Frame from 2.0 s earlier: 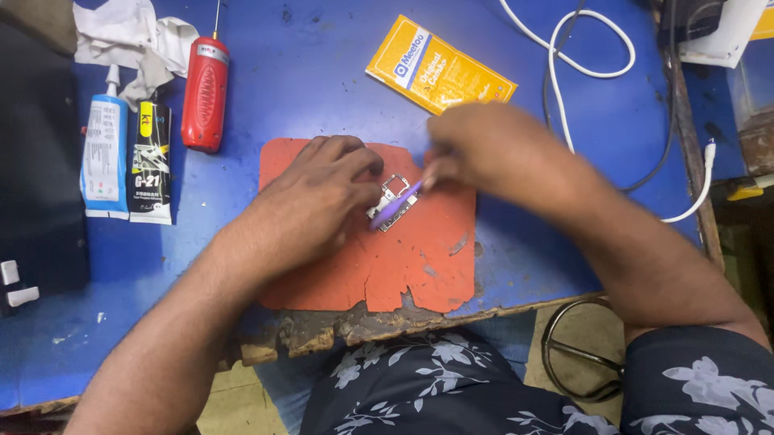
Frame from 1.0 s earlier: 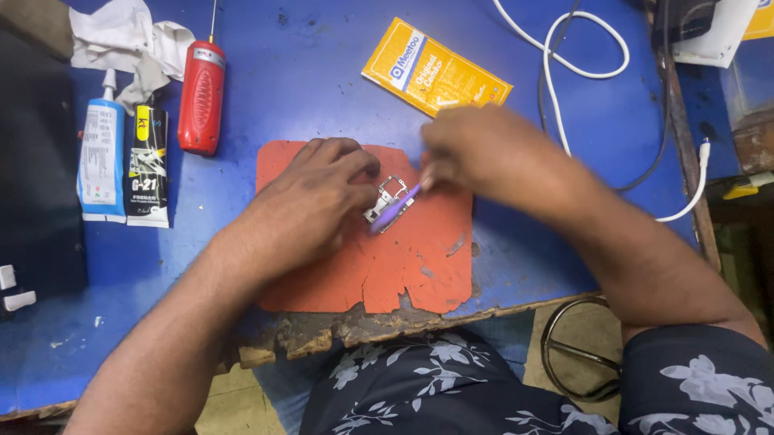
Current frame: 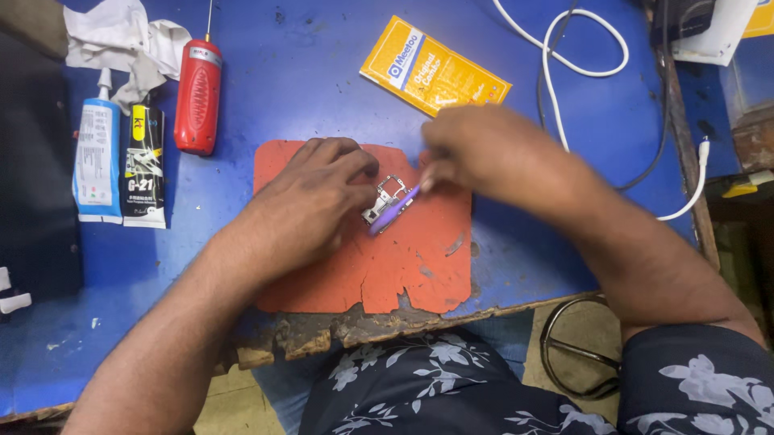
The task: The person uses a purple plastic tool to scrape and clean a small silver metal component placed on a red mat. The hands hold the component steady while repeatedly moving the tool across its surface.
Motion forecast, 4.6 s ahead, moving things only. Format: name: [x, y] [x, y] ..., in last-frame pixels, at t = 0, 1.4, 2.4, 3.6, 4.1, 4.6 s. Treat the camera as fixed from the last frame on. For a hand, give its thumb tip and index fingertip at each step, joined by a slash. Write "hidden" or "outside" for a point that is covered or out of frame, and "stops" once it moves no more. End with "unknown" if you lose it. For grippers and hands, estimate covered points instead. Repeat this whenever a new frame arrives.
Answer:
purple plastic toothbrush: [412, 193] [418, 185] [420, 178] [405, 203] [412, 189] [405, 202]

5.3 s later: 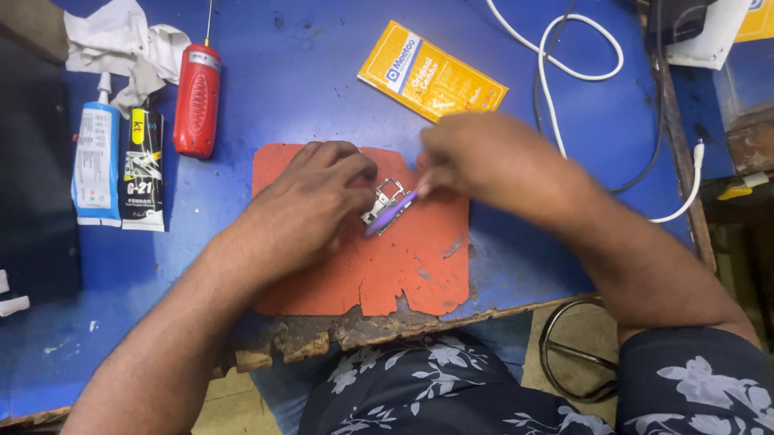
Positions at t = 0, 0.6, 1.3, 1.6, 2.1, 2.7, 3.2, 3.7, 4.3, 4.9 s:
purple plastic toothbrush: [409, 198] [400, 204] [412, 186] [406, 198] [404, 193] [415, 178] [410, 189] [402, 203] [416, 189] [413, 185]
right hand: [420, 190]/[443, 168] [413, 196]/[435, 169] [412, 183]/[438, 159] [418, 191]/[438, 165] [420, 182]/[443, 160] [423, 174]/[444, 155] [425, 177]/[451, 159] [424, 185]/[448, 163] [429, 184]/[446, 159] [422, 181]/[443, 163]

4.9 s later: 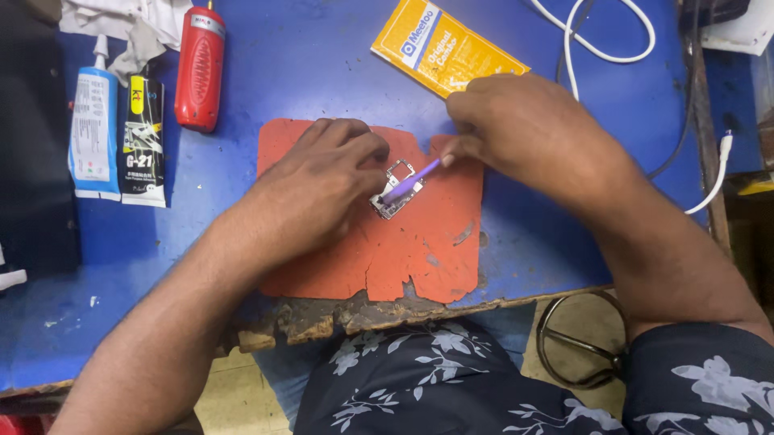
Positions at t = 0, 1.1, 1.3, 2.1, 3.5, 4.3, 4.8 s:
purple plastic toothbrush: [428, 168] [411, 186] [427, 175] [413, 191] [447, 132] [421, 173] [434, 155]
right hand: [438, 164]/[461, 146] [423, 175]/[446, 152] [437, 173]/[465, 146] [435, 170]/[461, 146] [479, 118]/[492, 93] [421, 118]/[444, 105] [438, 99]/[443, 80]

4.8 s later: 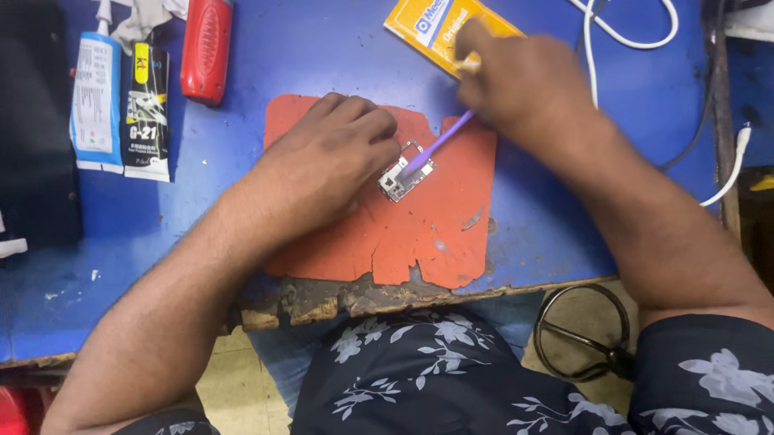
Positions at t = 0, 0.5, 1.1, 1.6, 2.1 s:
purple plastic toothbrush: [444, 138] [427, 158] [443, 143] [437, 156] [444, 141]
right hand: [450, 79]/[457, 59] [449, 87]/[457, 73] [452, 106]/[468, 113] [449, 105]/[470, 108] [459, 103]/[477, 111]

